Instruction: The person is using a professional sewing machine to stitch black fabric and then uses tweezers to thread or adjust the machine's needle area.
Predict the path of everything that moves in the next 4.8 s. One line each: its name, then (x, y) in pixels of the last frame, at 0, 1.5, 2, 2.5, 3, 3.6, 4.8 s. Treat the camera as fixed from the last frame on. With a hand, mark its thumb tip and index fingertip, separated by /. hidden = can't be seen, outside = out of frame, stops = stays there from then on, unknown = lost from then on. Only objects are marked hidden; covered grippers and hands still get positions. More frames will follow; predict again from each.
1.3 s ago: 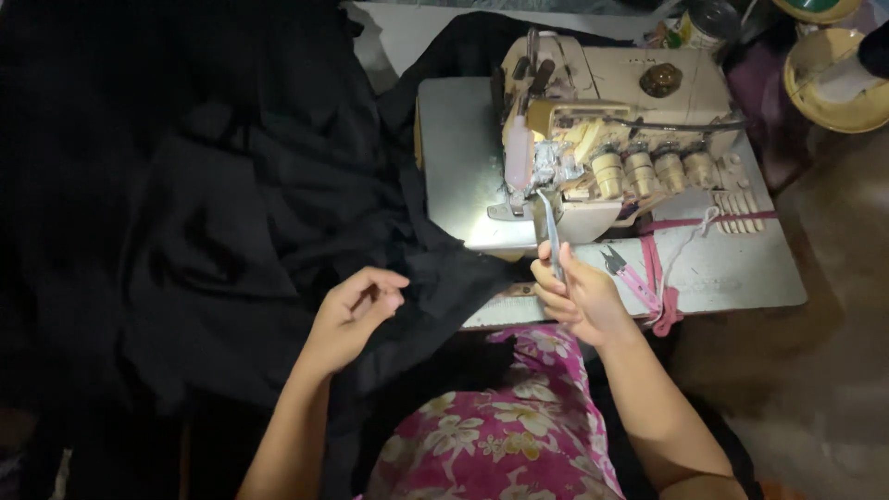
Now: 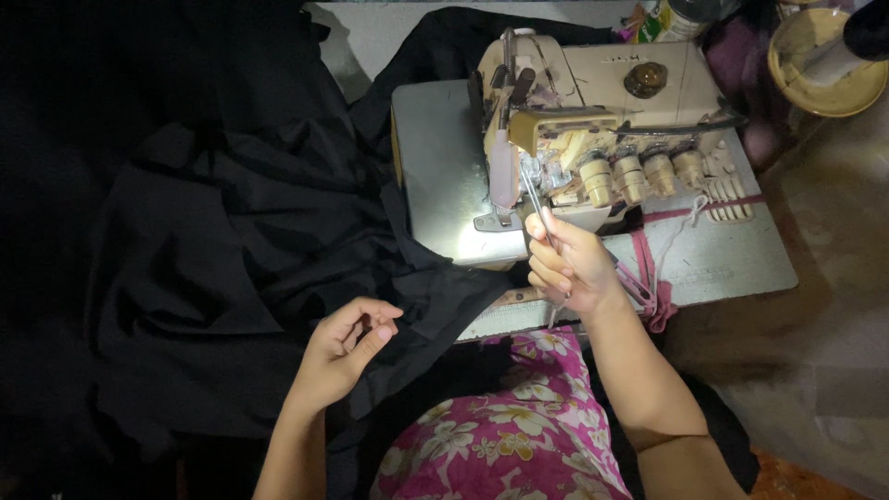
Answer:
metal tweezers: (542, 215) (577, 282) (618, 297) (650, 337) hidden hidden (627, 314)
white cord: (661, 258) (661, 258) (661, 258) (661, 258) (661, 258) (652, 315) (663, 267)
left hand: (391, 330)/(399, 316) (546, 273)/(541, 244) (570, 293)/(567, 291) (584, 339)/(605, 337) (587, 353)/(587, 357) (562, 343)/(548, 311) (558, 345)/(563, 334)
right hand: (550, 209)/(544, 235) (588, 271)/(592, 308) (567, 313)/(567, 299) (595, 347)/(598, 349) (691, 399)/(662, 383) (662, 444)/(634, 412) (573, 348)/(582, 339)

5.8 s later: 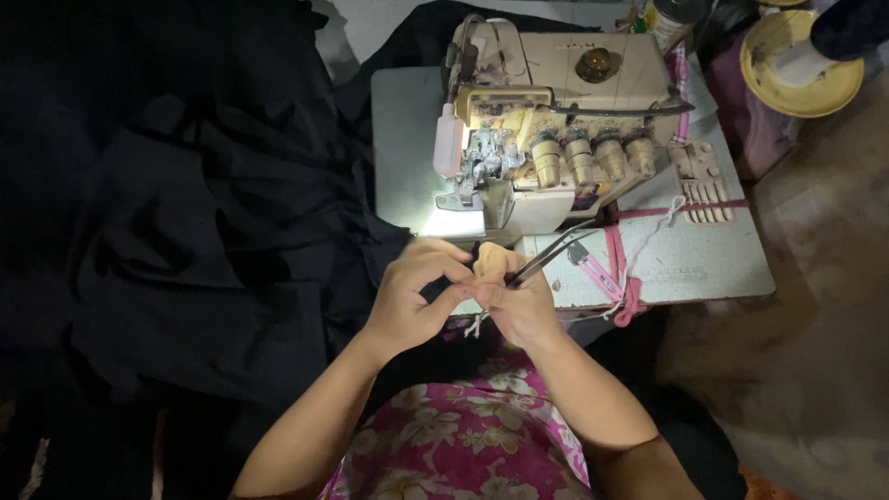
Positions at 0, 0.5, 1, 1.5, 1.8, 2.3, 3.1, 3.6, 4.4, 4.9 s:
metal tweezers: (542, 258) (532, 227) (518, 219) (516, 210) (516, 208) (513, 209) (510, 208) (501, 228) hidden hidden
left hand: (473, 290)/(471, 282) (429, 187)/(426, 186) (470, 167)/(458, 148) (469, 160)/(465, 139) (468, 157)/(459, 151) (470, 152)/(458, 146) (452, 170)/(443, 156) (441, 199)/(443, 186) (464, 246)/(468, 250) (461, 318)/(462, 319)
right hand: (482, 293)/(494, 289) (540, 232)/(523, 220) (517, 218)/(514, 220) (515, 212)/(511, 214) (516, 210)/(511, 212) (515, 201)/(505, 204) (514, 208)/(511, 213) (513, 239)/(514, 245) (691, 214)/(693, 215) (660, 169)/(662, 152)

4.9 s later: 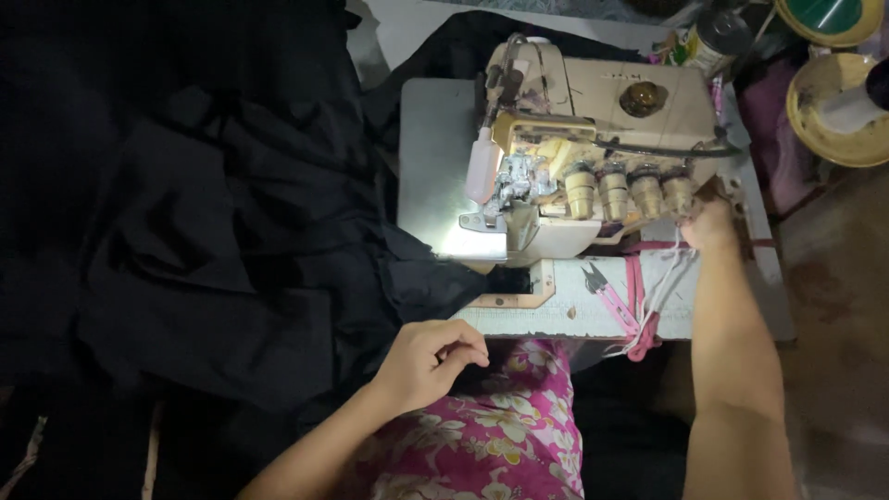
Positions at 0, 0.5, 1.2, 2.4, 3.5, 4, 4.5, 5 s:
metal tweezers: hidden hidden (559, 372) (553, 346) (534, 343) (549, 362) (529, 391) (517, 384)
left hand: (477, 348)/(478, 349) (481, 356)/(481, 356) (497, 373)/(498, 367) (487, 373)/(487, 363) (445, 314)/(453, 315) (450, 311)/(460, 315) stops
right hand: (684, 193)/(689, 176) (686, 195)/(690, 174) (505, 390)/(509, 356) (483, 386)/(507, 371) (558, 342)/(541, 341) (551, 381)/(544, 370) (495, 360)/(507, 350) (494, 361)/(510, 363)

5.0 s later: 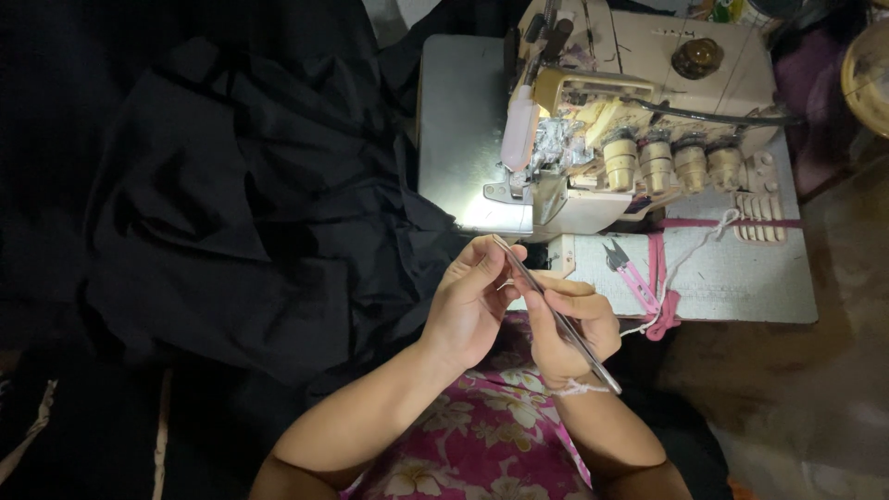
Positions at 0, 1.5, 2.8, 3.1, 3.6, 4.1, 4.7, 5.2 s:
metal tweezers: (558, 317) (596, 308) (591, 255) (568, 232) (561, 232) stops
left hand: (492, 248)/(504, 252) (505, 239)/(546, 216) (453, 180)/(477, 160) (427, 165)/(467, 147) (398, 128)/(419, 116) stops
right hand: (534, 294)/(553, 295) (578, 292)/(601, 294) (565, 224)/(584, 229) (547, 196)/(561, 200) (541, 192)/(551, 196) stops

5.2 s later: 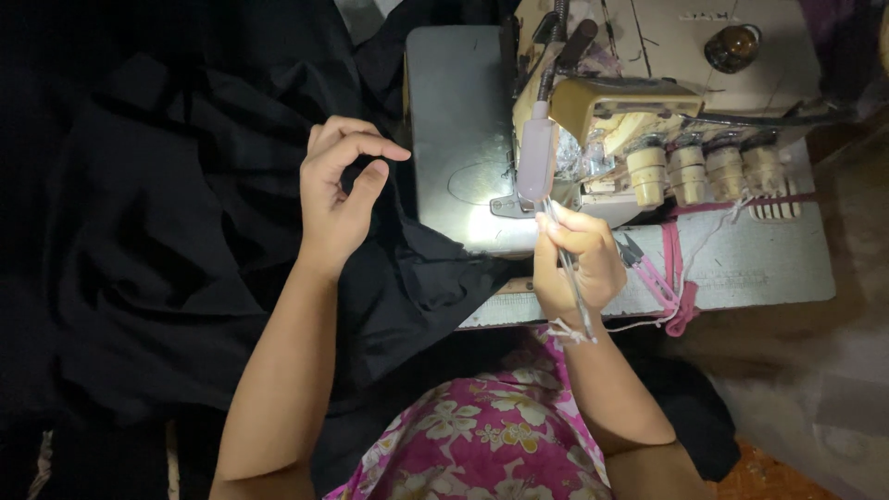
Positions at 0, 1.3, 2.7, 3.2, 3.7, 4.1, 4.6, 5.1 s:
metal tweezers: (567, 265) (452, 130) (436, 131) (561, 306) (573, 200) (560, 194) (584, 188) (840, 293)
white cord: (685, 272) (530, 261) (549, 249) (657, 254) (562, 326) (562, 326) (562, 326) (669, 319)
left hand: (383, 166)/(400, 154) (455, 116)/(455, 117) (439, 123)/(427, 119) (564, 324)/(569, 303) (480, 166)/(502, 109) (471, 165)/(498, 113) (506, 74)/outside (500, 43)/outside
right hand: (544, 219)/(554, 229) (540, 306)/(548, 278) (609, 302)/(616, 289) (534, 327)/(523, 318) (578, 229)/(583, 229) (569, 216)/(569, 218) (588, 214)/(579, 220) (836, 312)/(830, 298)

